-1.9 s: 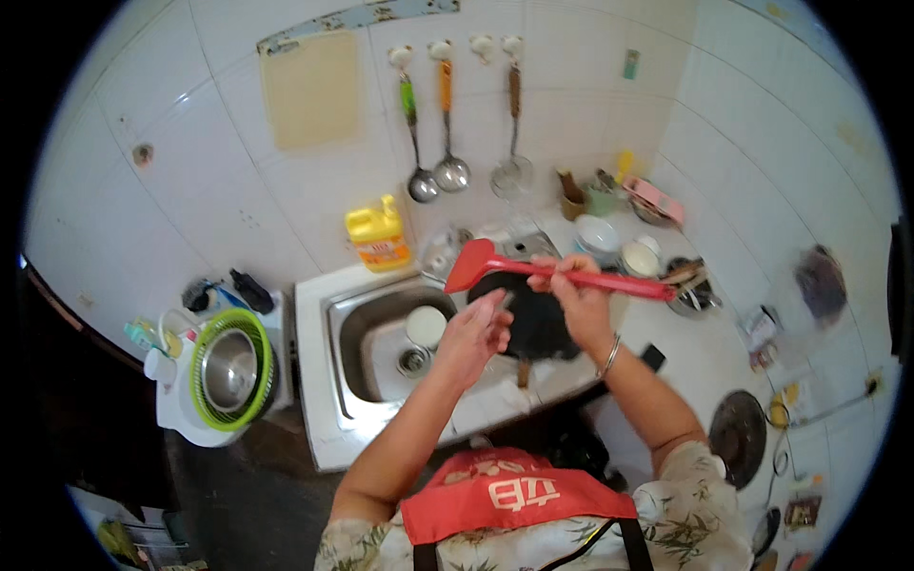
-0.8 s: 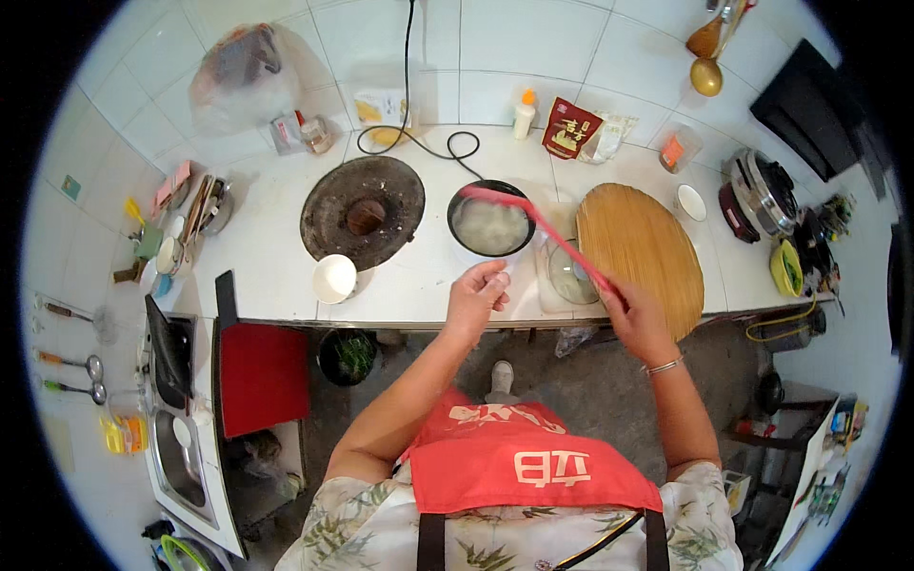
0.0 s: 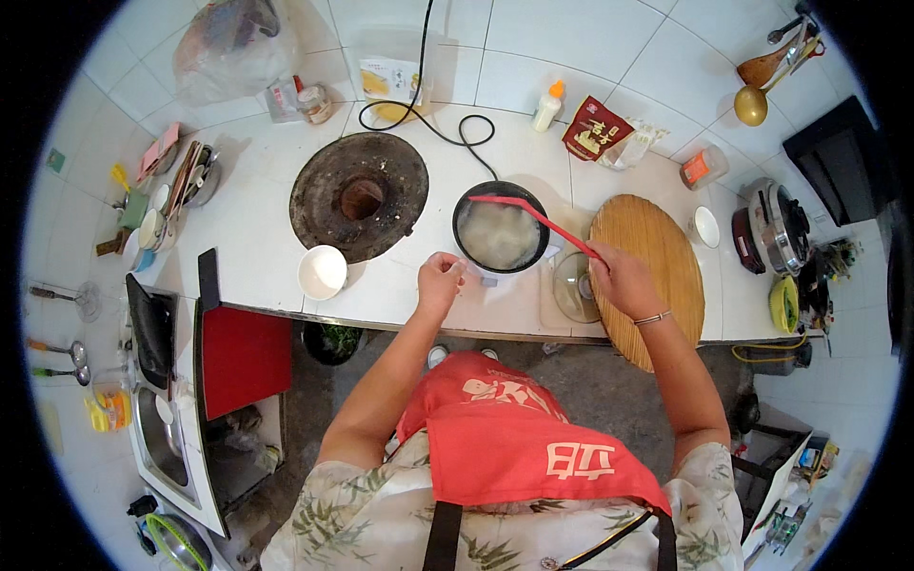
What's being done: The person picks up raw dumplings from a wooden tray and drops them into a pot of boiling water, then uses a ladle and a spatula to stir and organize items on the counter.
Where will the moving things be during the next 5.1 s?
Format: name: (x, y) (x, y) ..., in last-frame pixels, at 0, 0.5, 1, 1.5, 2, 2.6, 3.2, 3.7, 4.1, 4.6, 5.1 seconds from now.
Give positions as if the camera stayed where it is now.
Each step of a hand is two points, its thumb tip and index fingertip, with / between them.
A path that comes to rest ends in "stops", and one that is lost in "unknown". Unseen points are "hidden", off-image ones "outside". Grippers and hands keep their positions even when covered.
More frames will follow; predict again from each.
red spatula: (544, 221) (547, 218) (550, 199) (551, 198) (548, 196) (563, 195) (568, 220) (561, 247) (571, 228) (542, 203) (539, 221)
left hand: (465, 260)/(460, 265) (461, 255)/(456, 261) (453, 252)/(448, 258) (464, 263)/(459, 269) (464, 261)/(460, 267) (461, 257)/(456, 258) (450, 257)/(446, 258) (438, 250)/(435, 250) (432, 247)/(428, 247) (436, 252)/(432, 253) (433, 260)/(428, 259)
right hand: (599, 262)/(594, 248) (597, 252)/(598, 245) (634, 228)/(620, 217) (620, 196)/(613, 192) (602, 164)/(591, 167) (613, 176)/(613, 177) (626, 206)/(611, 202) (631, 256)/(615, 243) (649, 260)/(637, 248) (614, 231)/(603, 219) (613, 238)/(599, 224)

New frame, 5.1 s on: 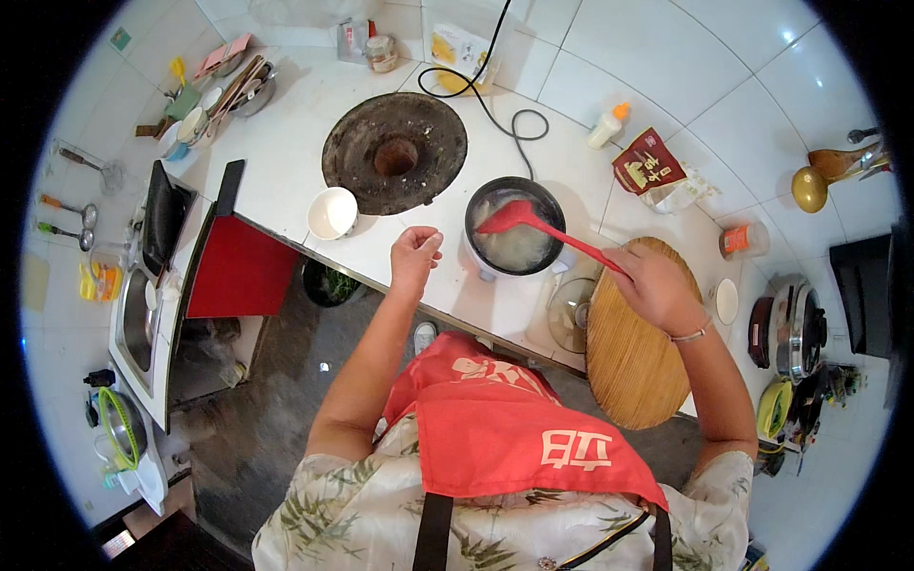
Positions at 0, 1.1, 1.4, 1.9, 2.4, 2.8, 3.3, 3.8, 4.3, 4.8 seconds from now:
red spatula: (553, 231) (543, 204) (546, 193) (588, 229) (564, 221) (546, 213) (534, 229) (592, 234) (565, 215) (550, 208)
left hand: (439, 236)/(436, 234) (437, 244)/(434, 240) (453, 251)/(450, 243) (459, 249)/(455, 241) (466, 251)/(462, 248) (454, 254)/(449, 248) (439, 250)/(434, 245) (436, 249)/(433, 245) (436, 251)/(431, 246) (429, 261)/(426, 255)
right hand: (622, 274)/(613, 256) (604, 212)/(594, 205) (613, 201)/(605, 195) (663, 276)/(654, 259) (629, 265)/(622, 248) (606, 239)/(598, 228) (595, 242)/(589, 240) (677, 270)/(665, 254) (639, 256)/(630, 238) (622, 230)/(612, 219)

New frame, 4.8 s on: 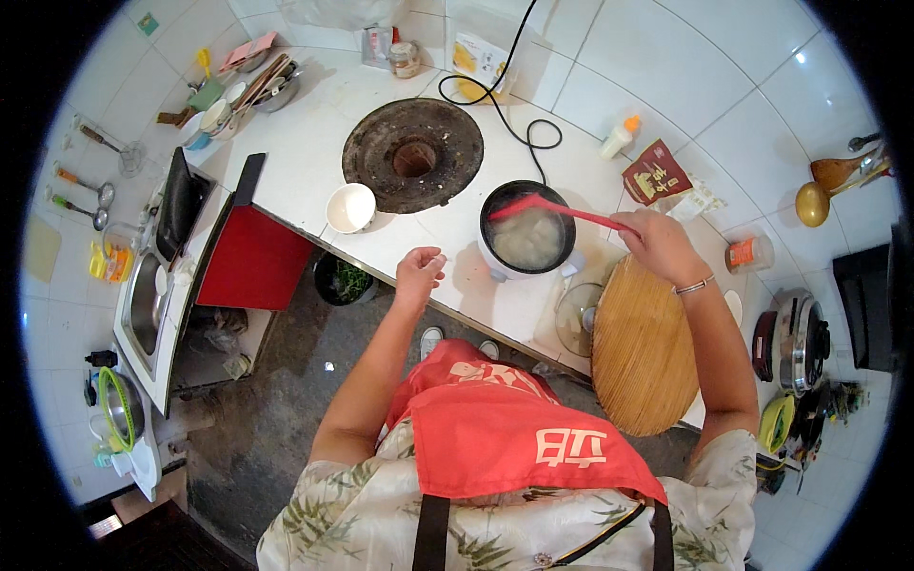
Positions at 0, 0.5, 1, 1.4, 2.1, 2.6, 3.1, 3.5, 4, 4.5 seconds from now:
red spatula: (561, 210) (577, 211) (585, 206) (570, 213) (588, 221) (558, 207) (557, 189) (569, 198) (566, 202) (569, 224)
left hand: (442, 258)/(440, 253) (451, 254)/(450, 249) (453, 246)/(451, 242) (461, 251)/(459, 246) (456, 251)/(454, 248) (448, 256)/(445, 252) (439, 264)/(438, 259) (444, 265)/(443, 261) (451, 266)/(449, 262) (461, 264)/(460, 261)
right hand: (629, 233)/(620, 222) (635, 231)/(635, 228) (654, 258)/(649, 243) (635, 262)/(630, 247) (659, 264)/(654, 248) (627, 229)/(619, 217) (620, 189)/(616, 186) (626, 192)/(627, 193) (626, 227)/(628, 223) (616, 253)/(621, 254)

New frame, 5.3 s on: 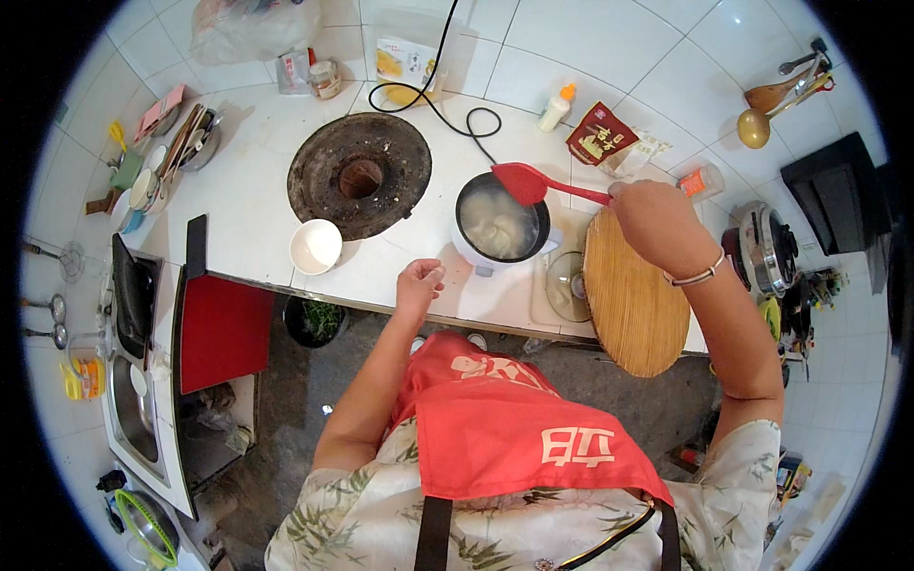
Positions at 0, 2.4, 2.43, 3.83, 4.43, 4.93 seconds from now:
red spatula: (557, 186) (557, 202) (556, 203) (551, 240) (544, 216) (546, 235)
left hand: (443, 270)/(440, 265) (444, 280)/(439, 277) (443, 280)/(438, 277) (444, 268)/(440, 265) (426, 259)/(425, 254) (451, 252)/(443, 240)
right hand: (628, 210)/(627, 208) (616, 192)/(622, 197) (617, 194)/(624, 200) (616, 263)/(610, 272) (610, 265)/(601, 249) (614, 267)/(600, 252)

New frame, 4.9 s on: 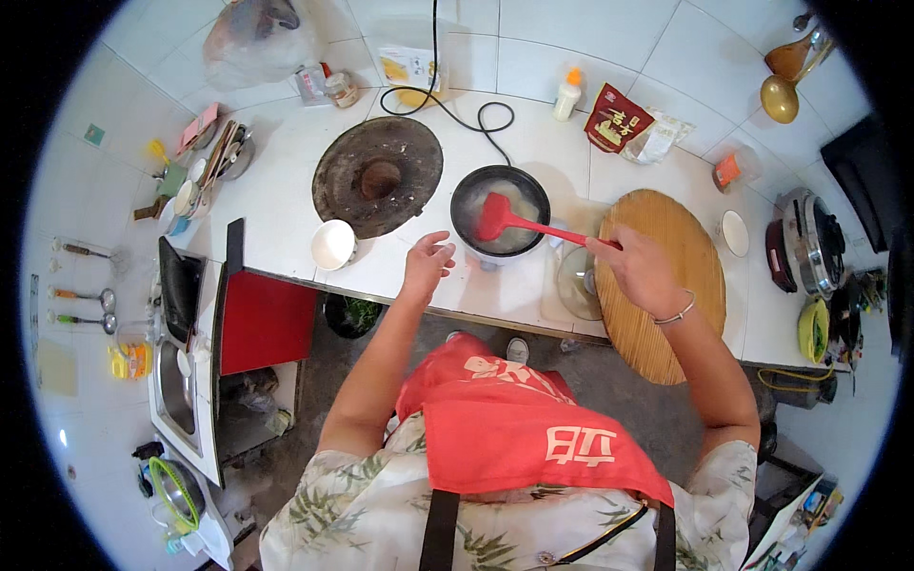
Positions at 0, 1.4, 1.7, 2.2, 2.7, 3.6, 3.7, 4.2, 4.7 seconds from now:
red spatula: (537, 227) (538, 224) (567, 215) (564, 222) (572, 221) (550, 246) (543, 245) (537, 248) (532, 249)
left hand: (454, 248)/(449, 236) (439, 258)/(435, 248) (445, 253)/(442, 244) (432, 259)/(438, 261) (437, 291)/(441, 292) (402, 318)/(405, 317) (406, 325)/(409, 325) (441, 314)/(443, 309) (439, 315)/(439, 311)
right hand: (614, 261)/(597, 244) (620, 237)/(602, 227) (653, 250)/(639, 233) (625, 294)/(623, 275) (610, 296)/(603, 285) (569, 315)/(561, 306) (560, 315)/(552, 306) (549, 327)/(540, 319) (568, 327)/(556, 324)

